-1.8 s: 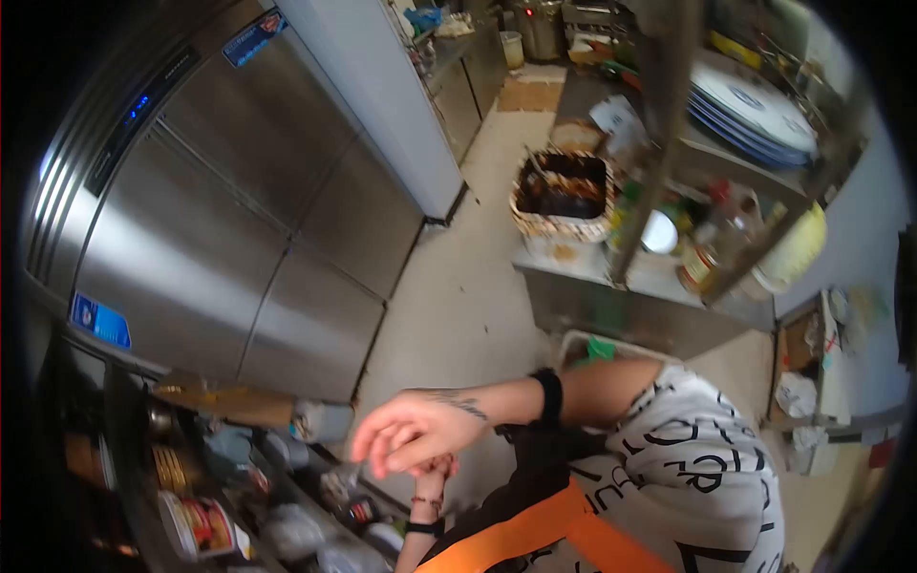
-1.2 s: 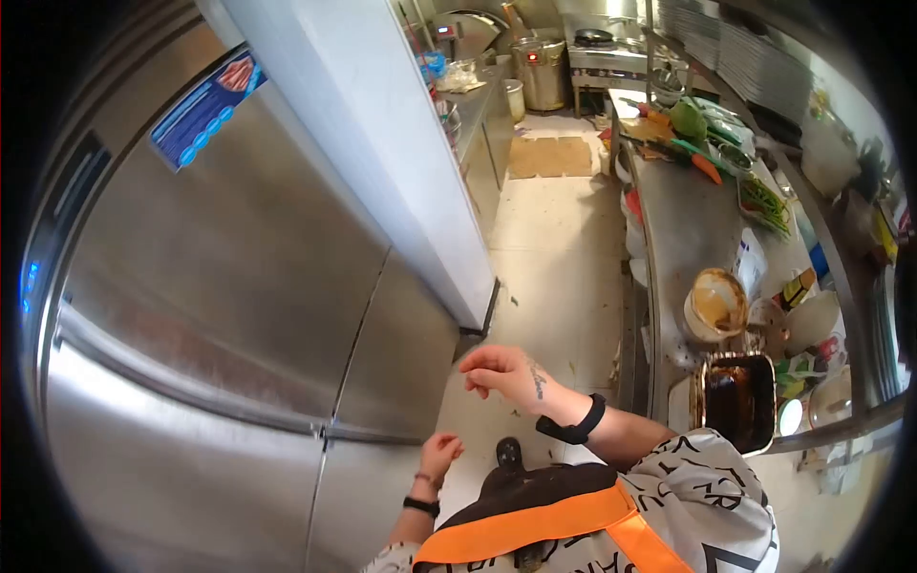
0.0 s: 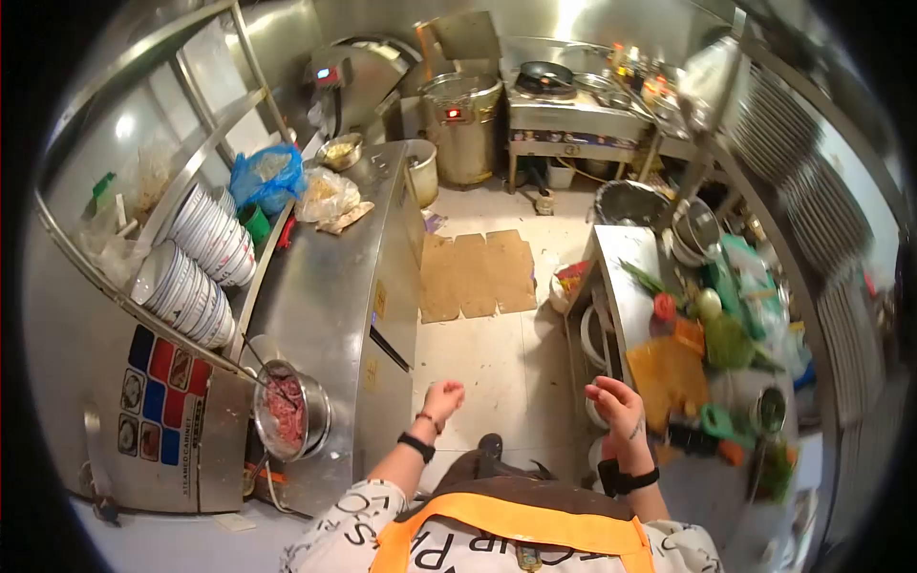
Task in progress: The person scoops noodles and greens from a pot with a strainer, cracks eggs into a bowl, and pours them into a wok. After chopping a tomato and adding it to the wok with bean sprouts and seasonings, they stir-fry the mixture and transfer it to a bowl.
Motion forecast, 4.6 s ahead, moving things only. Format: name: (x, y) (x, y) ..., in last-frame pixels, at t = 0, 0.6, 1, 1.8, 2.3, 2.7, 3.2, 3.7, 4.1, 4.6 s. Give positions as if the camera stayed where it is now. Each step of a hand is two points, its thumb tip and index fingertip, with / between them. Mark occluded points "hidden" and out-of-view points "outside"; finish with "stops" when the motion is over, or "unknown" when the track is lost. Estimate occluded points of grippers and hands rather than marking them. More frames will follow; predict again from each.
long-handled metal strainer: hidden hidden (441, 68) (444, 77) (447, 78) (426, 77) (449, 71) (447, 73) (457, 77) (454, 70)
deep steel ladle: hidden (408, 160) (408, 160) (410, 155) (405, 161) (409, 157) (406, 124) (404, 109) (409, 93) (426, 79)
left hand: (463, 390)/(463, 389) (462, 221)/(459, 222) (442, 165)/(442, 171) (410, 166)/(409, 171) (410, 164)/(414, 165) (412, 159)/(413, 158) (402, 128)/(407, 127) (398, 111)/(402, 112) (401, 93)/(405, 95) (415, 77)/(419, 79)
right hand: (603, 391)/(599, 381) (542, 163)/(539, 163) (479, 112)/(478, 112) (479, 92)/(477, 86) (474, 79)/(476, 81) (451, 82)/(447, 84) (464, 84)/(466, 84) (455, 84)/(457, 82) (466, 86)/(469, 84) (467, 84)/(467, 85)

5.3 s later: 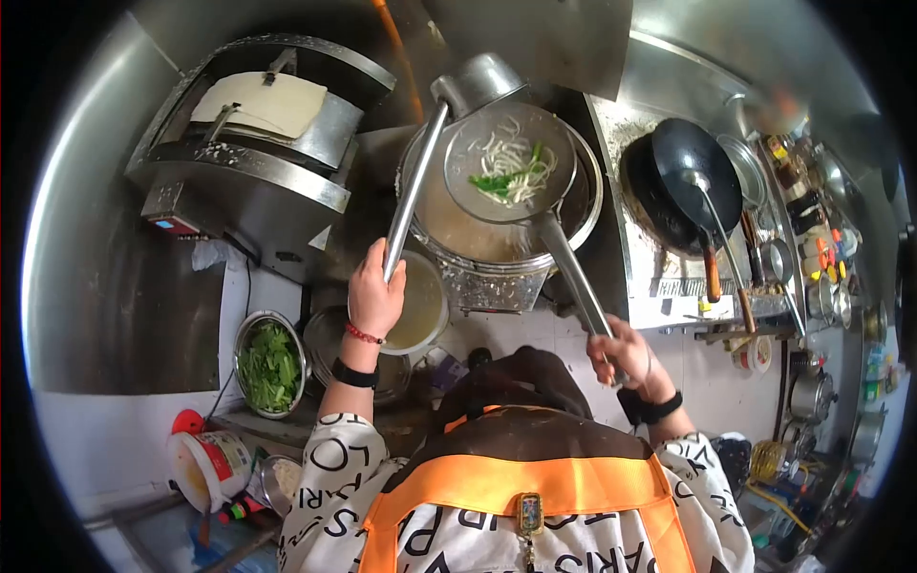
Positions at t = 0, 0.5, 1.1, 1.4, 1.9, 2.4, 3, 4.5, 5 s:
long-handled metal strainer: (533, 201) (562, 203) (473, 202) (399, 262) (405, 341) (409, 320) stops
deep steel ladle: (444, 115) (426, 172) (417, 324) (374, 406) (359, 490) (322, 534) (311, 516) (292, 515) (292, 515)
large steel pot lid: (344, 365) (344, 365) (344, 365) (344, 365) (344, 365) (344, 365) (344, 365) (364, 372) (410, 428)
scoop of noodles and greens: (510, 168) (565, 190) (429, 246) (352, 451) (335, 541) (302, 570) (286, 515) hidden hidden
left hand: (401, 262)/(386, 240) (455, 321)/(429, 298) (471, 435)/(472, 436) (434, 507)/(437, 505) (406, 568)/(408, 564) outside outside (356, 371)/(355, 376) (342, 486)/(336, 495)
right hand: (595, 343)/(591, 332) (630, 359)/(626, 351) (637, 429)/(631, 411) (591, 469)/(585, 450) (540, 515)/(534, 504) (453, 412)/(454, 413) (530, 402)/(523, 396) (557, 378)/(555, 376) (572, 445)/(560, 449)

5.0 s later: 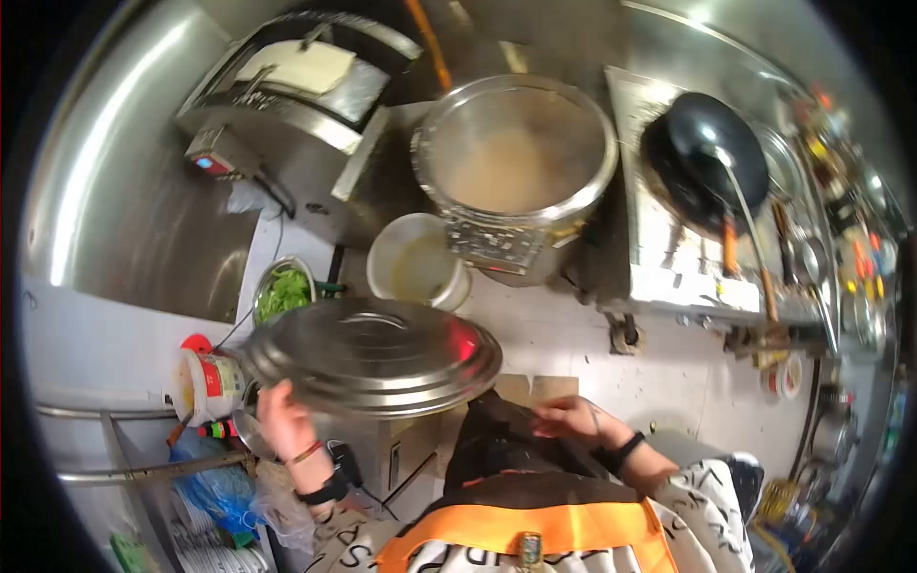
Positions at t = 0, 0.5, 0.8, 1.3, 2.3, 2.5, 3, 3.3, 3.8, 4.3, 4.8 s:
large steel pot lid: (375, 355) (496, 247) (520, 174) (523, 146) hidden hidden hidden hidden hidden (530, 132) (530, 132)
steel mixing bowl: hidden hidden hidden hidden (853, 310) (853, 310) (853, 310) (853, 310) (852, 327) (850, 391) (808, 455)
pair of dark chopsticks: hidden hidden hidden hidden (857, 322) (857, 322) (855, 327) (855, 330) (853, 336) (845, 391) (800, 453)
egg in shell: hidden hidden hidden hidden hidden hidden hidden hidden (837, 398) (872, 423) (838, 480)
left hand: (284, 382)/(276, 389) (356, 301)/(356, 297) (434, 239)/(433, 241) (466, 208)/(468, 212) (860, 339)/(858, 341) (856, 319)/(853, 327) (858, 306)/(849, 305) (849, 309)/(844, 304) (856, 306)/(854, 311) (863, 364)/(861, 369) (825, 432)/(822, 436)
right hand: (542, 408)/(532, 414) (567, 289)/(554, 279) (595, 244)/(589, 242) (684, 416)/(679, 413) (783, 391)/(782, 393) (782, 386)/(782, 388) (774, 350)/(774, 348) (769, 345)/(769, 344) (837, 396)/(838, 395) (869, 419)/(876, 419) (837, 476)/(841, 480)

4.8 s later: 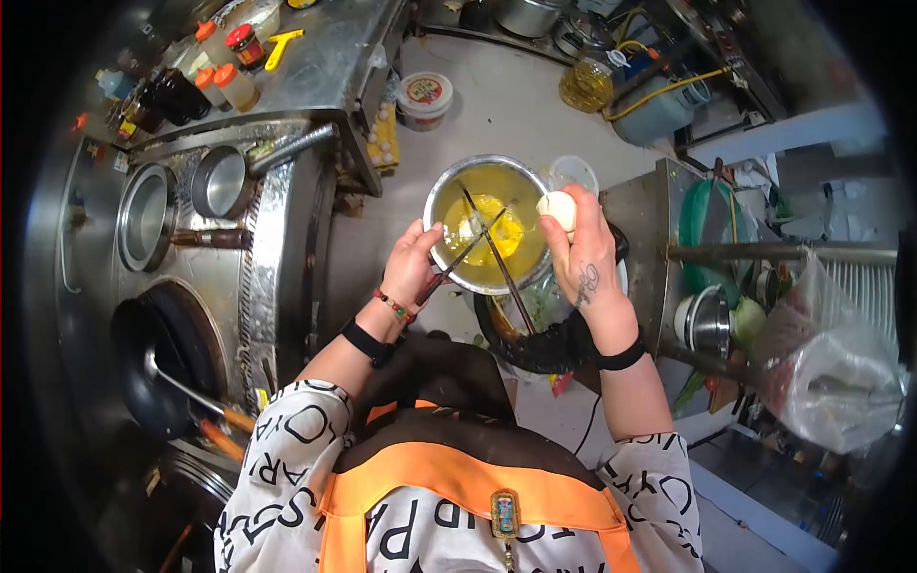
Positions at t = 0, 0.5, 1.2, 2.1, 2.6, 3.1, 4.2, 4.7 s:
steel mixing bowl: (489, 225) (412, 292) (295, 504) (239, 534) (199, 518) (165, 491) (114, 413) (101, 415)
pair of dark chopsticks: (477, 251) (429, 310) (317, 470) (252, 503) (203, 485) (176, 489) (139, 435) (128, 441)
wooden-handled wok ladle: (189, 393) (189, 393) (189, 393) (189, 393) (189, 393) (189, 393) (173, 373) (169, 377)
left hand: (440, 227)/(450, 221) (392, 336)/(397, 343) (299, 532)/(299, 527) (251, 553)/(251, 549) (216, 533)/(215, 530) (178, 504)/(179, 506) (126, 432)/(119, 434) (113, 435)/(108, 437)
right hand: (545, 222)/(567, 193) (441, 380)/(454, 344) (343, 493)/(347, 487) (261, 508)/(265, 504) (214, 476)/(216, 471) (188, 484)/(191, 479) (229, 458)/(219, 437) (228, 466)/(214, 445)

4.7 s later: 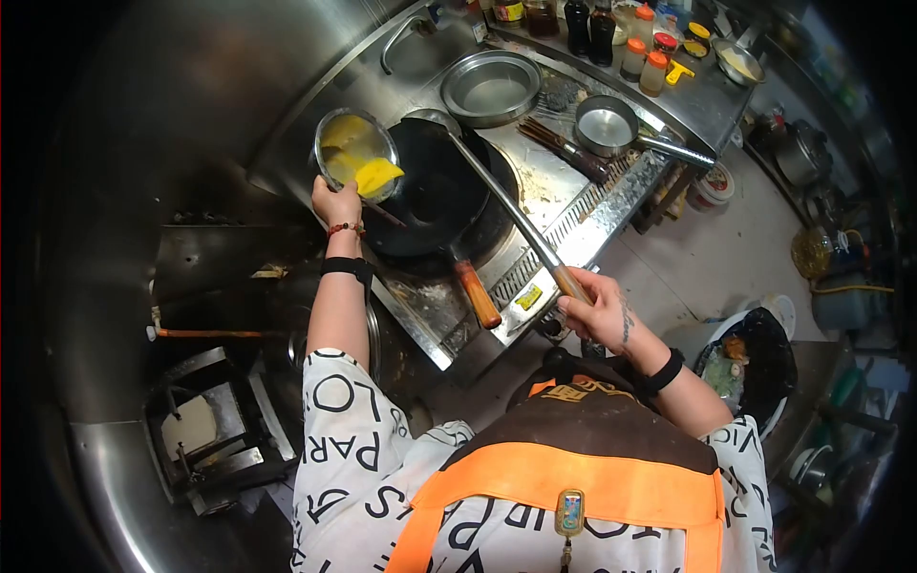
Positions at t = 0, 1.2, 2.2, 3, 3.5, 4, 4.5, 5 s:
steel mixing bowl: (355, 155) (337, 136) (341, 108) (331, 156) (320, 208) (299, 291) (300, 337) (305, 330)
pair of dark chopsticks: (365, 201) (352, 184) (367, 191) (362, 190) (336, 241) (321, 344) (324, 389) (328, 385)
wooden-handled wok ladle: (499, 198) (511, 199) (512, 199) (507, 210) (481, 211) (451, 199) (481, 249) (478, 191)
yellow fried egg: hidden (434, 203) (434, 203) (434, 203) (434, 203) (434, 203) (419, 211) (399, 210)
left hand: (351, 180)/(339, 175) (332, 162)/(319, 158) (337, 141)/(328, 139) (333, 177)/(317, 169) (320, 235)/(323, 232) (306, 328)/(303, 322) (312, 371)/(311, 372) (315, 368)/(313, 364)
right hand: (562, 302)/(552, 277) (577, 314)/(565, 283) (582, 320)/(571, 291) (564, 305)/(558, 301) (522, 283)/(526, 289) (497, 269)/(500, 271) (565, 320)/(553, 307) (533, 267)/(530, 267)

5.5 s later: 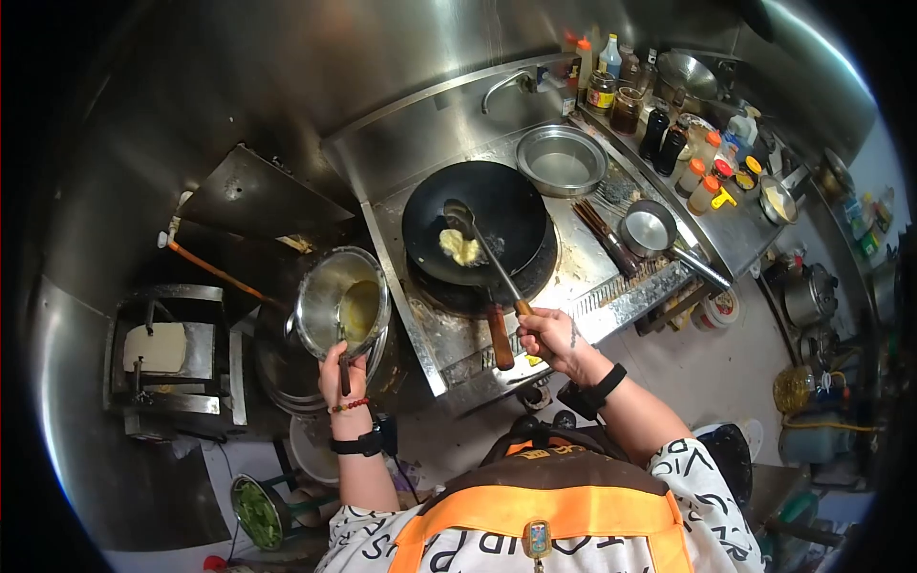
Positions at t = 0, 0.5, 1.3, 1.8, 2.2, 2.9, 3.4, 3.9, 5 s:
steel mixing bowl: (342, 304) (342, 309) (336, 326) (328, 331) (338, 325) (328, 336) (333, 334) (339, 300) (743, 235)
pair of dark chopsticks: (344, 362) (343, 369) (341, 385) (337, 392) (342, 385) (337, 394) (342, 392) (340, 369) (727, 237)
wooden-handled wok ladle: (489, 258) (518, 283) (499, 276) (496, 264) (522, 270) (485, 274) (516, 258) (509, 270) (611, 238)
yellow fried egg: (460, 246) (473, 244) (464, 247) (459, 252) (484, 246) (432, 245) (473, 249) (475, 250) (610, 212)
left hand: (338, 344)/(332, 337) (339, 346)/(338, 343) (334, 365)/(330, 356) (328, 368)/(326, 366) (334, 362)/(332, 357) (328, 375)/(320, 369) (333, 369)/(330, 368) (337, 344)/(323, 330) (728, 237)/(725, 229)
right hand: (521, 318)/(523, 322) (554, 353)/(547, 348) (530, 327)/(522, 328) (546, 339)/(544, 338) (559, 326)/(559, 327) (550, 330)/(521, 331) (558, 339)/(558, 337) (548, 330)/(541, 329) (698, 331)/(695, 316)

